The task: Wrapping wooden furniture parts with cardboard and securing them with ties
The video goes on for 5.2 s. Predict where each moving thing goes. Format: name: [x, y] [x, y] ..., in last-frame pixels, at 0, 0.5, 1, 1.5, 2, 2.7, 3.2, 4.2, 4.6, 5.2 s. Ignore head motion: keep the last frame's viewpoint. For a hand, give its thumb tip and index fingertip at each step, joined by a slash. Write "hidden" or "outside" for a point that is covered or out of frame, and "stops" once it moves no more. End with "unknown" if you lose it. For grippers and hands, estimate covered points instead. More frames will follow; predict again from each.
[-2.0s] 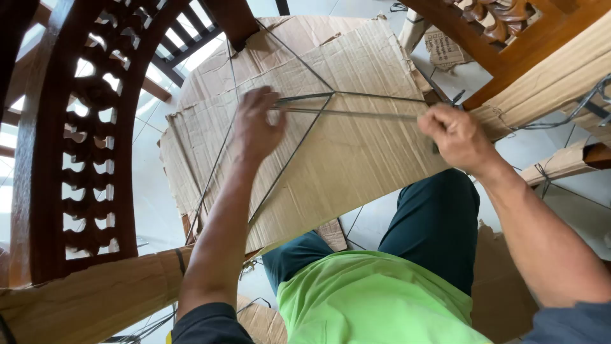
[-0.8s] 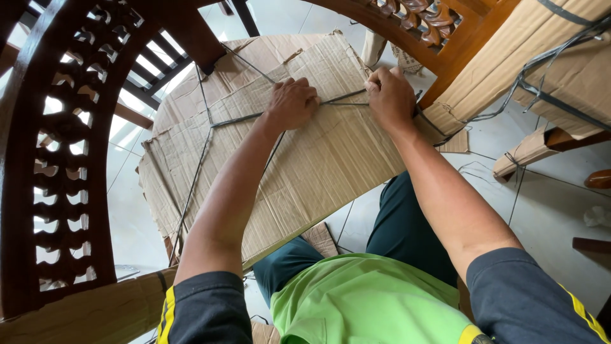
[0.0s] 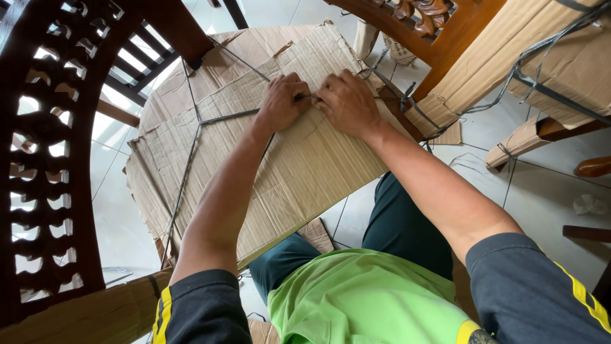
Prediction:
black plastic tie string: [313, 97] [309, 93] [273, 100] [254, 106] [263, 103] [264, 99] [305, 109] [320, 94] [315, 101] [304, 99]
left hand: [315, 101]/[305, 100] [300, 81]/[299, 91] [258, 94]/[266, 106] [203, 99]/[215, 105] [234, 81]/[244, 87] [235, 63]/[246, 78] [298, 118]/[300, 97] [304, 101]/[306, 101] [307, 101]/[305, 103] [308, 89]/[304, 102]
right hand: [319, 105]/[321, 97] [324, 107]/[320, 87] [328, 105]/[321, 81] [330, 102]/[322, 85] [290, 111]/[286, 84] [270, 101]/[260, 77] [332, 101]/[324, 115] [359, 48]/[349, 52] [328, 109]/[322, 86] [312, 102]/[316, 105]

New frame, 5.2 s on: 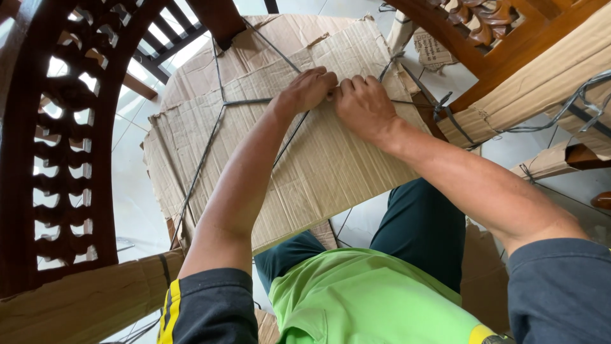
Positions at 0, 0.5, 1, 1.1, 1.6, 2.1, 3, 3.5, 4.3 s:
black plastic tie string: [334, 92] [338, 95] [353, 88] [355, 88] [349, 93] [347, 95] [363, 79] [361, 88] [363, 100]
left hand: [339, 82]/[332, 95] [332, 99]/[334, 96] [330, 94]/[339, 92] [338, 91]/[340, 94] [340, 80]/[334, 95] [343, 78]/[338, 88] [347, 87]/[338, 91] [346, 85]/[334, 93] [349, 94]/[338, 94]
right hand: [343, 96]/[346, 100] [364, 112]/[363, 120] [406, 64]/[403, 67] [405, 75]/[406, 79] [344, 102]/[353, 96] [346, 113]/[351, 120] [392, 96]/[397, 94] [399, 111]/[390, 108] [387, 126]/[396, 130]

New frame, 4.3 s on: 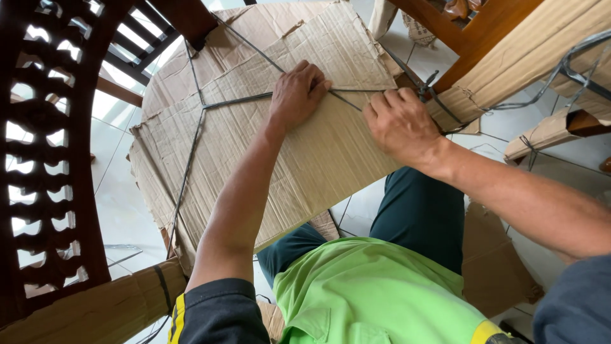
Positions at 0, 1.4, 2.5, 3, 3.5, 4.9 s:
black plastic tie string: [336, 94] [275, 8] stops
cardboard piece with blue AQUA print: [325, 226] [325, 226] [325, 226] [314, 279] [336, 304] hidden
left hand: [329, 84]/[319, 85] [285, 230]/[252, 204] [291, 232]/[251, 209] [287, 236]/[252, 212] [249, 251]/[225, 225] [244, 303]/[222, 253]
right hand: [371, 114]/[380, 117] [397, 142]/[386, 138] [325, 228]/[330, 220] [321, 242]/[326, 241] [346, 284]/[348, 291] outside

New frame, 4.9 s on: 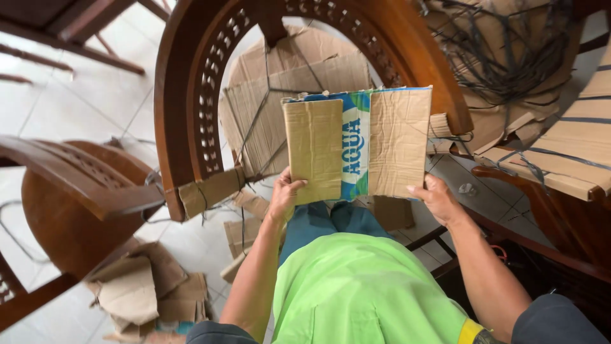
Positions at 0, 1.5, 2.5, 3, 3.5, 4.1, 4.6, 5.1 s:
cardboard piece with blue AQUA print: [357, 145] [394, 85] [422, 51] [393, 61] [402, 64] [415, 62] stops
left hand: [308, 182]/[304, 169] [323, 113]/[319, 97] [407, 41]/[382, 60] [366, 89]/[362, 97] [314, 231]/[313, 237] [294, 275]/[298, 273] [308, 272]/[312, 270] [298, 249]/[304, 244]
right hand: [406, 190]/[405, 174] [488, 75]/[444, 66] [514, 17]/[499, 25] [428, 82]/[441, 60] [432, 72]/[449, 54] [338, 141]/[332, 134] [346, 230]/[342, 213] [330, 220]/[326, 207]

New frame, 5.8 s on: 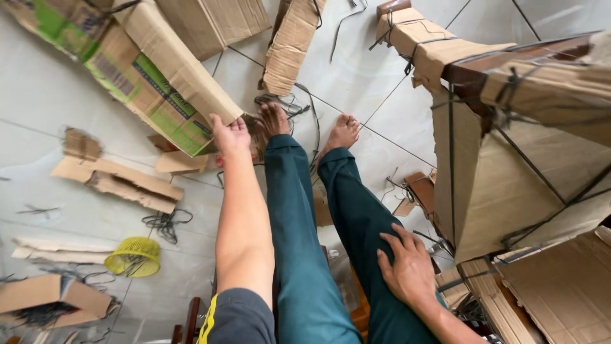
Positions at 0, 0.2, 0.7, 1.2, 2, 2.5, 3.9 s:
long cardboard piece with green print: [143, 67] [127, 85] outside outside outside hidden hidden
left hand: [209, 115]/[219, 111] [157, 158]/[158, 159] outside outside outside unknown
right hand: [381, 253]/[383, 235] [380, 257]/[380, 239] [355, 272]/[337, 239] outside/[368, 304] outside outside unknown

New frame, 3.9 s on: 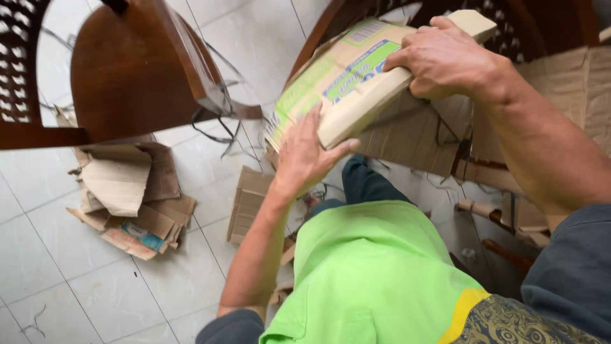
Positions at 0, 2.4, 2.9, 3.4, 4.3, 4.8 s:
long cardboard piece with green print: [358, 81] [332, 27] [350, 12] [339, 15] [369, 1] [369, 1]
left hand: [358, 143]/[318, 101] [301, 91]/[279, 78] [317, 81]/[287, 41] [294, 75]/[277, 41] [606, 199]/outside [588, 201]/[598, 181]

